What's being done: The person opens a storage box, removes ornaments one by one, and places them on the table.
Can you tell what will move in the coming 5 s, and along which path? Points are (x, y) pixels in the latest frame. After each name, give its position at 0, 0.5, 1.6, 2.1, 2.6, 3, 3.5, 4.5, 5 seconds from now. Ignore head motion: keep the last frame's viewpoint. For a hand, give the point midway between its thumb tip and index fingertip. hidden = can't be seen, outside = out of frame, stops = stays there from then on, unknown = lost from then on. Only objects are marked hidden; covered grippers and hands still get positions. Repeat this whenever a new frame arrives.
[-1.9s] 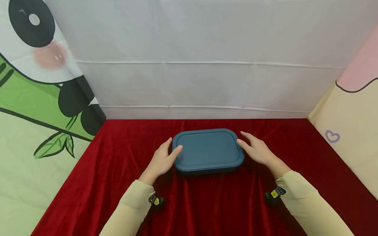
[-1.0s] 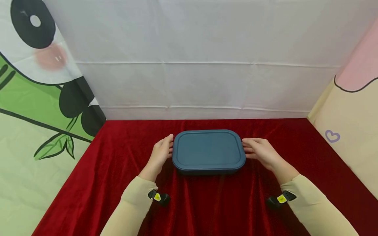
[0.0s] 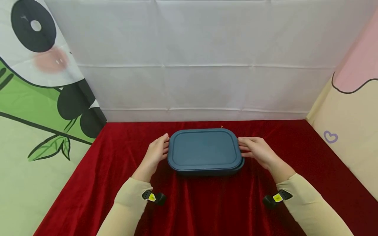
blue box lid: (204, 149) (192, 158) (169, 157) (157, 161) (147, 161) (137, 163) (130, 165) (122, 171) (121, 173)
left hand: (164, 136) (150, 141) unknown
right hand: (233, 138) (223, 148) (200, 147) (188, 152) (178, 153) (166, 154) (154, 157) (132, 171) (132, 174)

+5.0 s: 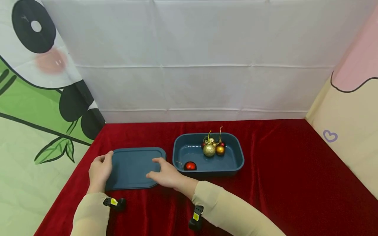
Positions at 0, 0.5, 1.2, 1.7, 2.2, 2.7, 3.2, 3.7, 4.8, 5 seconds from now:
matte orange-gold ball ornament: (220, 150) (220, 150) (220, 150) (220, 150) (220, 150) (220, 149) (220, 147) (221, 146) (236, 144) (241, 143)
left hand: (103, 153) (127, 146) (153, 146) (165, 147) (171, 147) stops
right hand: (144, 166) (156, 163) (180, 155) (202, 148) (212, 146) (213, 148) (213, 147) (214, 146) (232, 144) (237, 144)

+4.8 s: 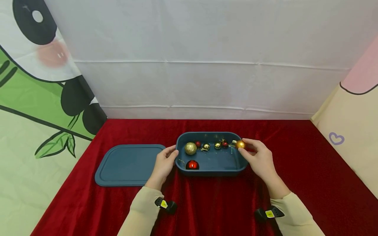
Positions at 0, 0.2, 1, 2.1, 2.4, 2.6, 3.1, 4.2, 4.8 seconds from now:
matte orange-gold ball ornament: (240, 145) (245, 144) (262, 144) (269, 152) (269, 153) (269, 152) (268, 151) hidden (268, 153)
right hand: (235, 145) (240, 144) (257, 143) (263, 150) (264, 151) (264, 151) (264, 149) (248, 140) (226, 139)

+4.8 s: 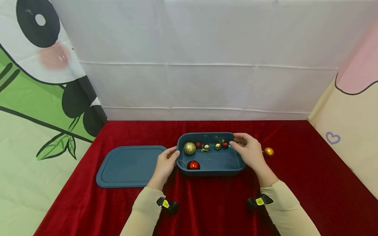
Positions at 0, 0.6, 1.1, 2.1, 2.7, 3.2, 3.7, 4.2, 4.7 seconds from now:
small red ball ornament: (225, 145) (225, 145) (225, 145) (223, 146) (224, 144) (229, 144) (238, 144) (246, 145) (250, 147)
right hand: (226, 138) (217, 138) (217, 142) (214, 146) (216, 145) (223, 145) (231, 145) (239, 146) (243, 147)

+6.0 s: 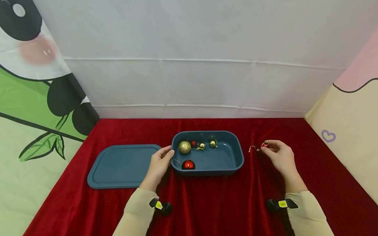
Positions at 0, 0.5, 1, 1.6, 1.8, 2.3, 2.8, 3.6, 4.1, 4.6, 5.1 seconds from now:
small red ball ornament: (264, 145) (269, 147) (267, 151) (260, 152) stops
right hand: (258, 145) (264, 148) (260, 151) (259, 149) (258, 146) (249, 142) (236, 140) (218, 141) (209, 141) (206, 142) (205, 145)

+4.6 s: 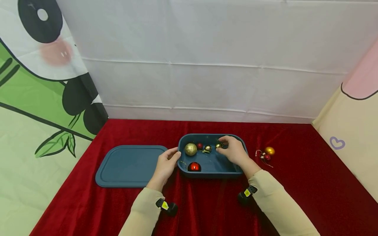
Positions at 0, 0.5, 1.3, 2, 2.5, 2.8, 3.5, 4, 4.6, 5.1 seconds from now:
small shiny gold ball ornament: (218, 147) (218, 147) (218, 150) (219, 148) (222, 149) (225, 149) (237, 147) (247, 147) (260, 146) (270, 145)
right hand: (212, 144) (211, 148) (211, 149) (212, 148) (215, 148) (218, 148) (231, 146) (241, 146) (253, 143) (263, 143)

